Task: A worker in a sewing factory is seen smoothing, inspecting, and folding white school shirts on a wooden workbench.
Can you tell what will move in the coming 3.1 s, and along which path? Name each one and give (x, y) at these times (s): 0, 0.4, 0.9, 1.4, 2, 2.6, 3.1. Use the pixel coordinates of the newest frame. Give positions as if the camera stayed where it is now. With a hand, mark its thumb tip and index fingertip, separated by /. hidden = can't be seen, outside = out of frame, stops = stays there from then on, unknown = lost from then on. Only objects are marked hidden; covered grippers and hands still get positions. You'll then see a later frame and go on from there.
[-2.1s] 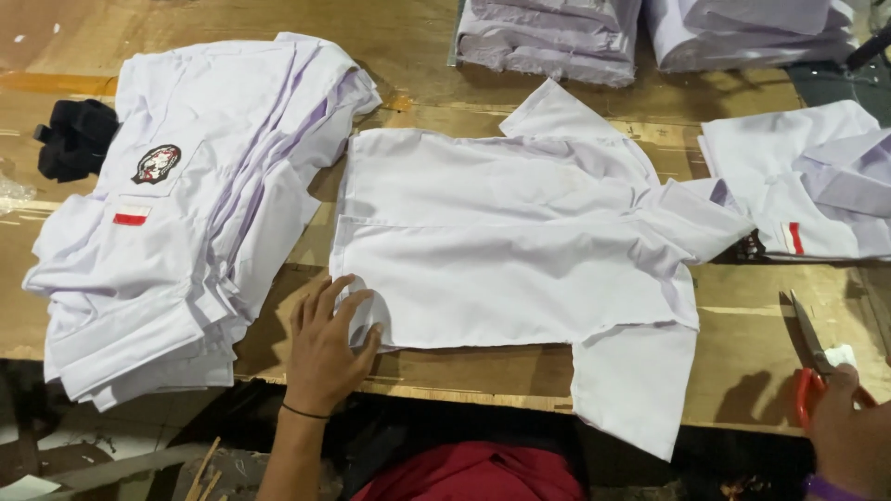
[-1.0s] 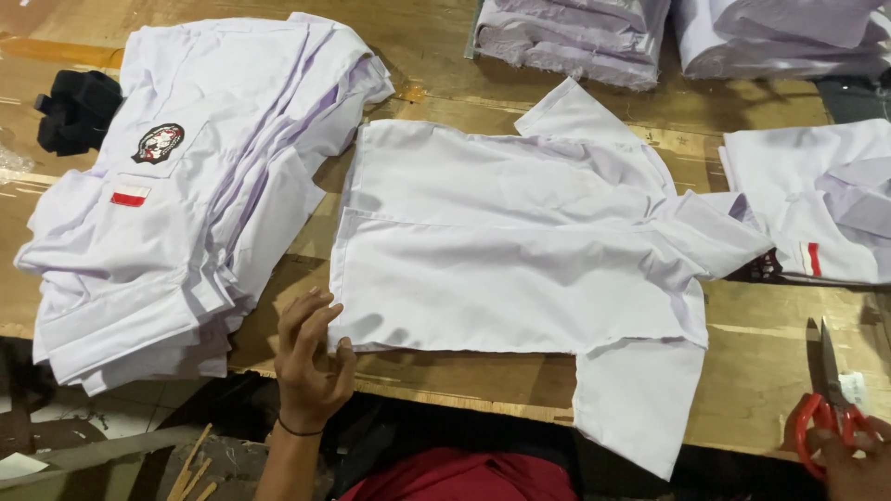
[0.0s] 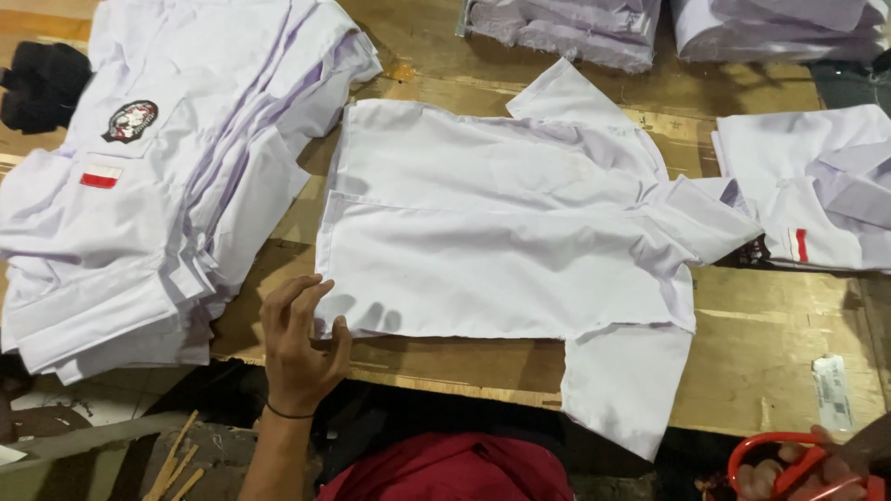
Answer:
white short-sleeved shirt: (515, 227) (515, 227) (515, 227) (515, 227) (515, 227) (515, 227) (457, 232)
red-handled scissors: (814, 462) (761, 474) outside outside outside (570, 489) (560, 490)
left hand: (338, 317)/(331, 287) (460, 400)/(480, 369) (553, 455)/(558, 400) (540, 433)/(560, 379) (409, 369)/(422, 348) (324, 337)/(341, 341) (322, 351)/(323, 354)
right hand: outside outside/(742, 448) outside/(622, 494) outside outside (591, 494)/(545, 477) (578, 490)/(536, 475)

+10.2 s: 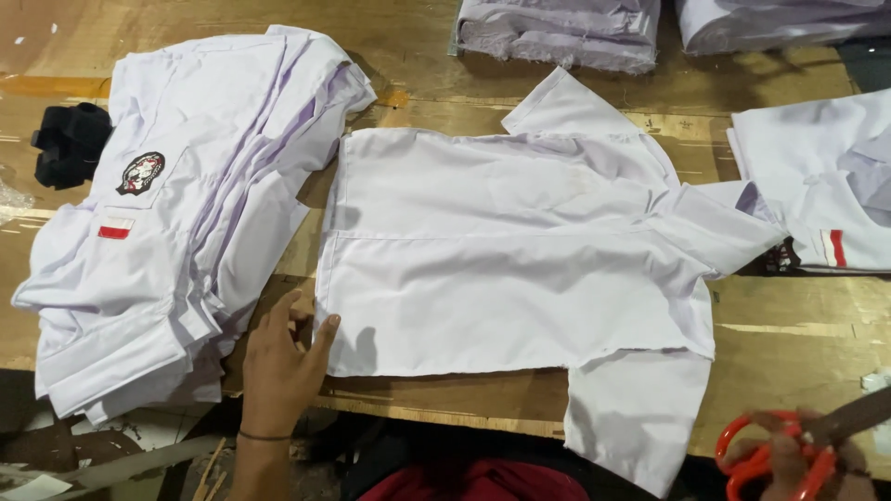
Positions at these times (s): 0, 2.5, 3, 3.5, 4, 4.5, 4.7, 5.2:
white short-sleeved shirt: (518, 253) (513, 253) (490, 260) (491, 270) (497, 265) (493, 264) (488, 267) (495, 266)
red-handled scissors: (810, 438) hidden (792, 340) (778, 323) (785, 349) (805, 352) (803, 352) (792, 352)
left hand: (336, 319)/(303, 292) (347, 317)/(320, 283) (260, 295)/(250, 276) (291, 311)/(287, 289) (359, 336)/(346, 312) (471, 431)/(482, 375) (448, 428)/(465, 380) (475, 447)/(492, 402)

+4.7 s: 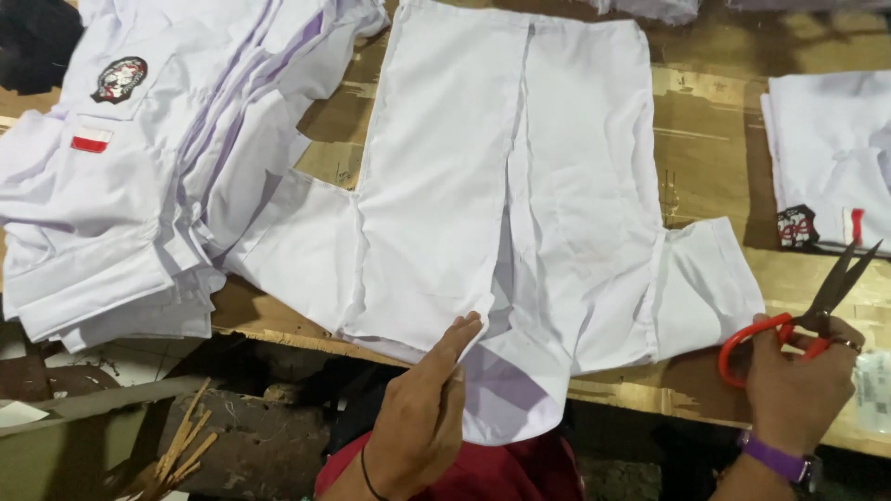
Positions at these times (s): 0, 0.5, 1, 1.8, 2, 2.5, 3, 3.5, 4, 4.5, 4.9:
white short-sleeved shirt: (508, 209) (515, 209) (516, 208) (519, 209) (519, 208) (523, 222) (530, 221) (531, 210) (531, 214) (531, 227) (534, 227)
left hand: (458, 369)/(480, 323) (485, 390)/(507, 346) (474, 382)/(499, 344) (534, 416)/(526, 351) (515, 389)/(513, 333) (511, 174)/(518, 158) (519, 142)/(513, 148) (523, 143)/(521, 111) (527, 99)/(492, 61) (512, 37)/(504, 9) (491, 29)/(487, 21)
right hand: (766, 316)/(813, 319) (767, 336)/(814, 332) (541, 399)/(523, 360) (528, 422)/(515, 384) (538, 387)/(544, 335) (515, 403)/(533, 372) (524, 399)/(535, 374) (520, 405)/(533, 373) (520, 403)/(534, 376) (634, 113)/(621, 114) (563, 38)/(563, 30)

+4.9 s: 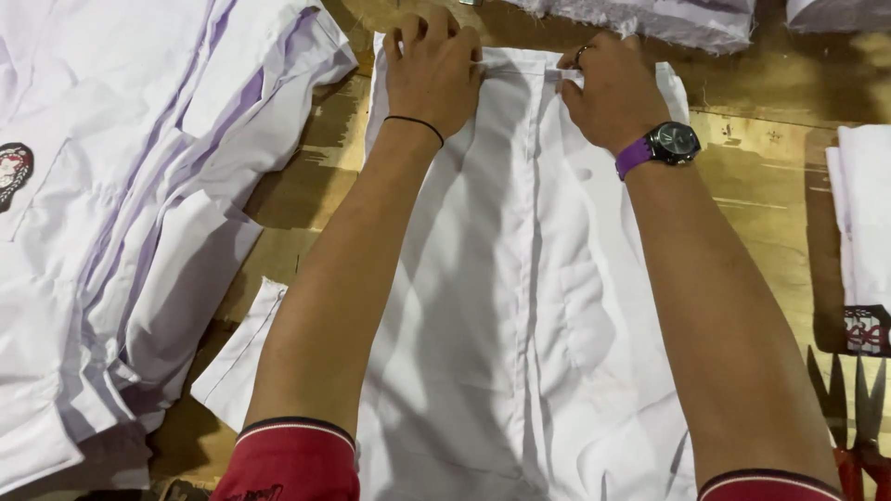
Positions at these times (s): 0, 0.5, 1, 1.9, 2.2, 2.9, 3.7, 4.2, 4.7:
white short-sleeved shirt: (529, 306) (525, 304) (522, 338) (520, 386) (516, 390) (493, 418) (494, 414) (500, 391) (495, 397)
left hand: (474, 66)/(469, 57) (502, 81)/(515, 31) (535, 277)/(549, 181) (293, 430)/(240, 375) outside/(311, 448) outside outside outside outside
right hand: (564, 77)/(565, 65) (574, 69)/(581, 69) (725, 299)/(731, 261) (827, 423)/(834, 433) (824, 433)/(869, 433) outside outside outside outside

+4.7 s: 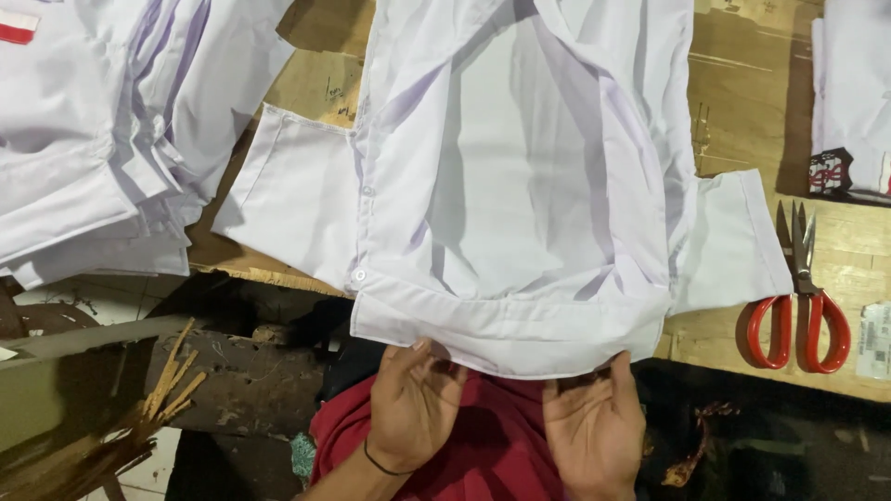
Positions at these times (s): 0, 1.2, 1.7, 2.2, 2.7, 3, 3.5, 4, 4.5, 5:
white short-sleeved shirt: (518, 167) (519, 161) (522, 158) (514, 156) (518, 150) (524, 153) (520, 153) (523, 151) (520, 147) (528, 144)
left hand: (429, 343)/(414, 356) (378, 318)/(362, 291) (381, 320)/(381, 298) (398, 294)/(359, 263) (483, 323)/(484, 290) (506, 337)/(519, 305) (478, 319)/(467, 276) (526, 377)/(523, 311) outside outside
right hand: (624, 359)/(603, 343) (628, 357)/(620, 339) (628, 355)/(627, 335) (622, 352)/(645, 327) (590, 336)/(601, 321) (557, 320)/(590, 275) (533, 362)/(524, 320) (523, 389)/(510, 326) (594, 173)/(586, 143) outside

